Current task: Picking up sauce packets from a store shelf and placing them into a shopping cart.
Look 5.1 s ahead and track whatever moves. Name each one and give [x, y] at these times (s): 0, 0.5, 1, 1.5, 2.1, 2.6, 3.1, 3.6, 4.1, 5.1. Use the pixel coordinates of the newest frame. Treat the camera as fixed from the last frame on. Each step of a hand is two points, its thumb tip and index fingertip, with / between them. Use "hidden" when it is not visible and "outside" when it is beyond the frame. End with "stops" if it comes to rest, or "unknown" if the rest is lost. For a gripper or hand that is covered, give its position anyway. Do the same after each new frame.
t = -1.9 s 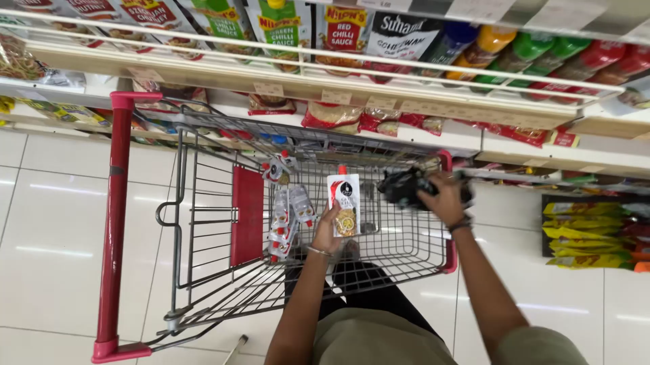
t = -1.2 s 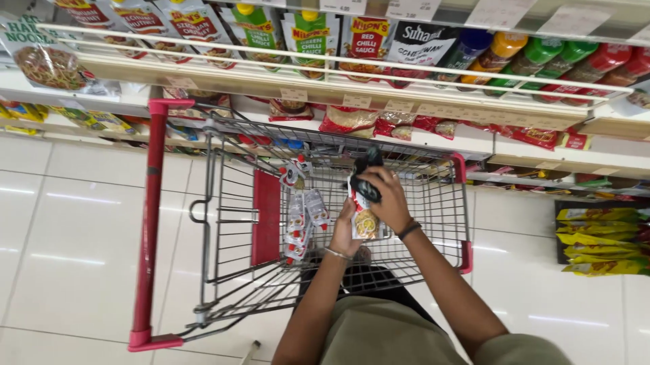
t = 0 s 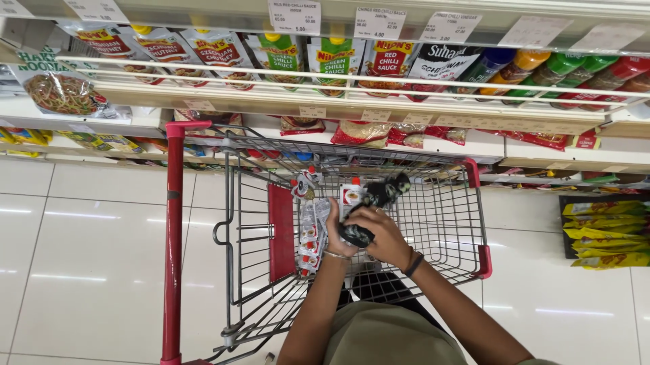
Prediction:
white green chilli sauce pouch with red cap: [351, 201] [340, 202] [336, 199] [337, 202] [389, 209] [427, 190] [424, 197] [402, 178] outside outside
black patterned cloth: [372, 208] [376, 225] [361, 220] [392, 222] [434, 223] [481, 179] [453, 204] stops
left hand: [328, 197]/[366, 200] [329, 191]/[345, 180] [333, 198]/[340, 185] [336, 205]/[332, 189] [389, 217]/[395, 193] [434, 196]/[430, 177] [411, 185]/[415, 176] [400, 210]/[391, 180] [367, 77]/outside unknown
right hand: [356, 238]/[347, 226] [369, 228]/[365, 215] [358, 241]/[350, 222] [375, 232]/[369, 221] [414, 213]/[435, 189] [459, 203]/[455, 185] [426, 208]/[427, 197] [409, 194]/[408, 175] [399, 80]/outside outside

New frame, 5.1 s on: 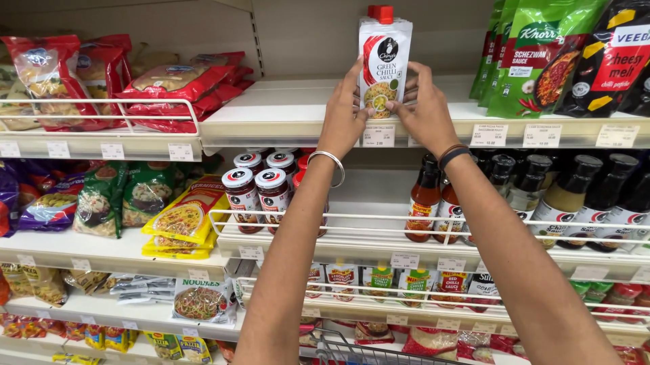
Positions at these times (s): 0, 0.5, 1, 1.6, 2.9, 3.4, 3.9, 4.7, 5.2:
wire shopping cart with red handle: [406, 353] [406, 353] [406, 353] [406, 353] outside outside outside outside outside
left hand: [372, 114]/[360, 58] [380, 110]/[365, 58] [376, 108]/[364, 72] [412, 337]/[410, 328] outside outside outside outside outside
right hand: [388, 104]/[407, 65] [394, 104]/[411, 71] [399, 91]/[418, 64] [429, 326]/[424, 311] outside outside outside outside outside

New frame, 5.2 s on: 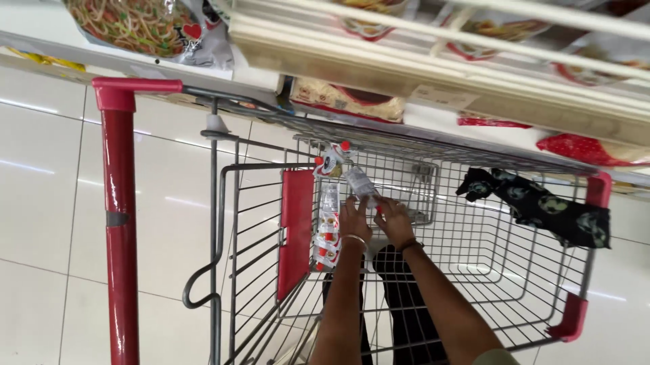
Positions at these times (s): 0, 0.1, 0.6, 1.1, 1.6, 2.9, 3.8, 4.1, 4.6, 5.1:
white green chilli sauce pouch with red cap: [363, 188] [369, 193] [421, 230] [471, 244] [467, 231] [428, 244] [408, 207] [416, 193] [413, 192] [462, 229]
black patterned cloth: [538, 206] [538, 206] [509, 197] [573, 251] [575, 277] [420, 279] [455, 277] [469, 285] [442, 261] [489, 224]
left hand: [366, 223]/[365, 196] [363, 215]/[369, 192] [400, 194]/[404, 189] [427, 192]/[448, 189] [421, 184]/[452, 181] [376, 174]/[418, 162] [386, 176]/[398, 168] [409, 179]/[394, 148] [399, 183]/[400, 153] [440, 212]/[448, 187]
right hand: [378, 215]/[377, 198] [384, 213]/[384, 198] [525, 211]/[530, 186] [547, 228]/[557, 207] [475, 226]/[456, 206] [422, 244]/[402, 236] [440, 239]/[426, 218] [440, 251]/[439, 225] [430, 233]/[448, 200] [488, 188]/[497, 157]

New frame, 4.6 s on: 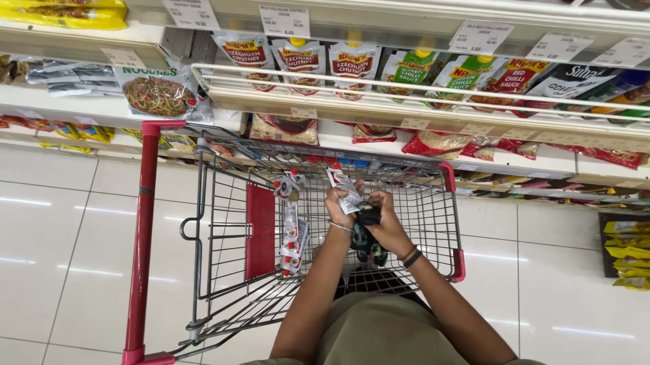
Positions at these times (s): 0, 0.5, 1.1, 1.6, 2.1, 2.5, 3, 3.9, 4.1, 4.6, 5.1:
white green chilli sauce pouch with red cap: [344, 189] [363, 198] [359, 208] [402, 195] [413, 202] [423, 212] [436, 193] outside hidden outside outside
black patterned cloth: [367, 231] [385, 198] [396, 202] [429, 197] [474, 188] [414, 198] [445, 197] stops
left hand: [343, 192]/[345, 174] [369, 206]/[371, 188] [360, 211]/[356, 198] [405, 189]/[406, 184] [420, 196]/[418, 194] [428, 204]/[424, 202] [402, 188]/[417, 192] outside outside outside outside
right hand: [364, 221]/[372, 196] [390, 181]/[390, 161] [413, 181]/[424, 176] [425, 200]/[417, 203] [508, 189]/[500, 183] [442, 208]/[444, 201] [421, 215]/[427, 200] outside outside outside outside

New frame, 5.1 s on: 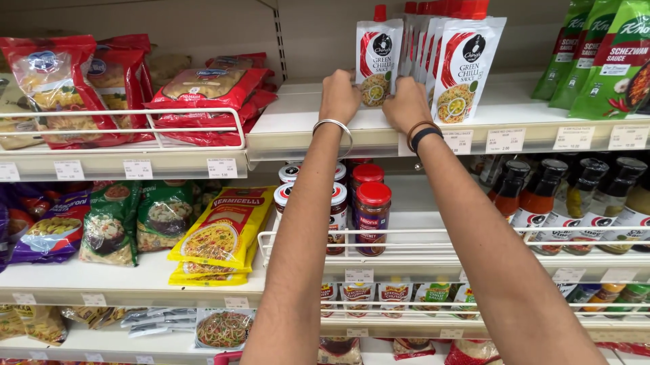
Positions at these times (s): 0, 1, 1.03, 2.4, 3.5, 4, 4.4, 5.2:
left hand: [357, 86]/[356, 70] [351, 363]/[352, 360] outside outside outside outside outside outside
right hand: [393, 100]/[396, 93] outside/[371, 361] outside outside outside outside outside outside

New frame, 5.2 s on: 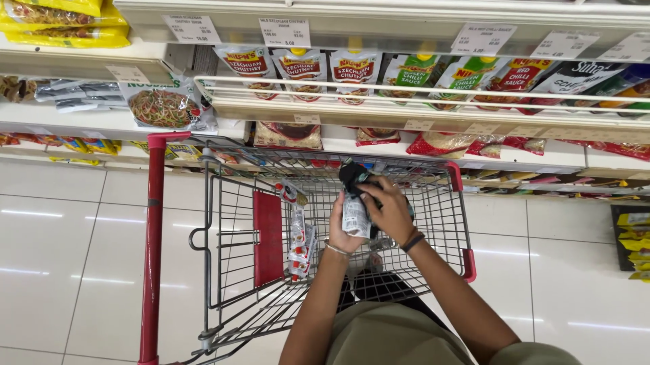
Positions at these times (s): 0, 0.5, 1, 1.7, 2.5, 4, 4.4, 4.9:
white green chilli sauce pouch with red cap: [354, 210] [341, 200] [344, 194] [407, 209] [411, 204] [400, 149] outside hidden
black patterned cloth: [362, 185] [359, 215] [388, 224] [448, 211] [427, 198] [489, 267] stops
left hand: [341, 193]/[361, 191] [336, 192]/[349, 187] [345, 197]/[345, 185] [407, 217]/[417, 216] [416, 206]/[414, 200] [394, 188]/[386, 156] [405, 29]/outside unknown
right hand: [366, 199]/[360, 190] [363, 223]/[356, 198] [394, 224]/[401, 204] [454, 193]/[457, 196] [440, 212]/[445, 198] [402, 173]/[402, 155] [443, 15]/outside unknown

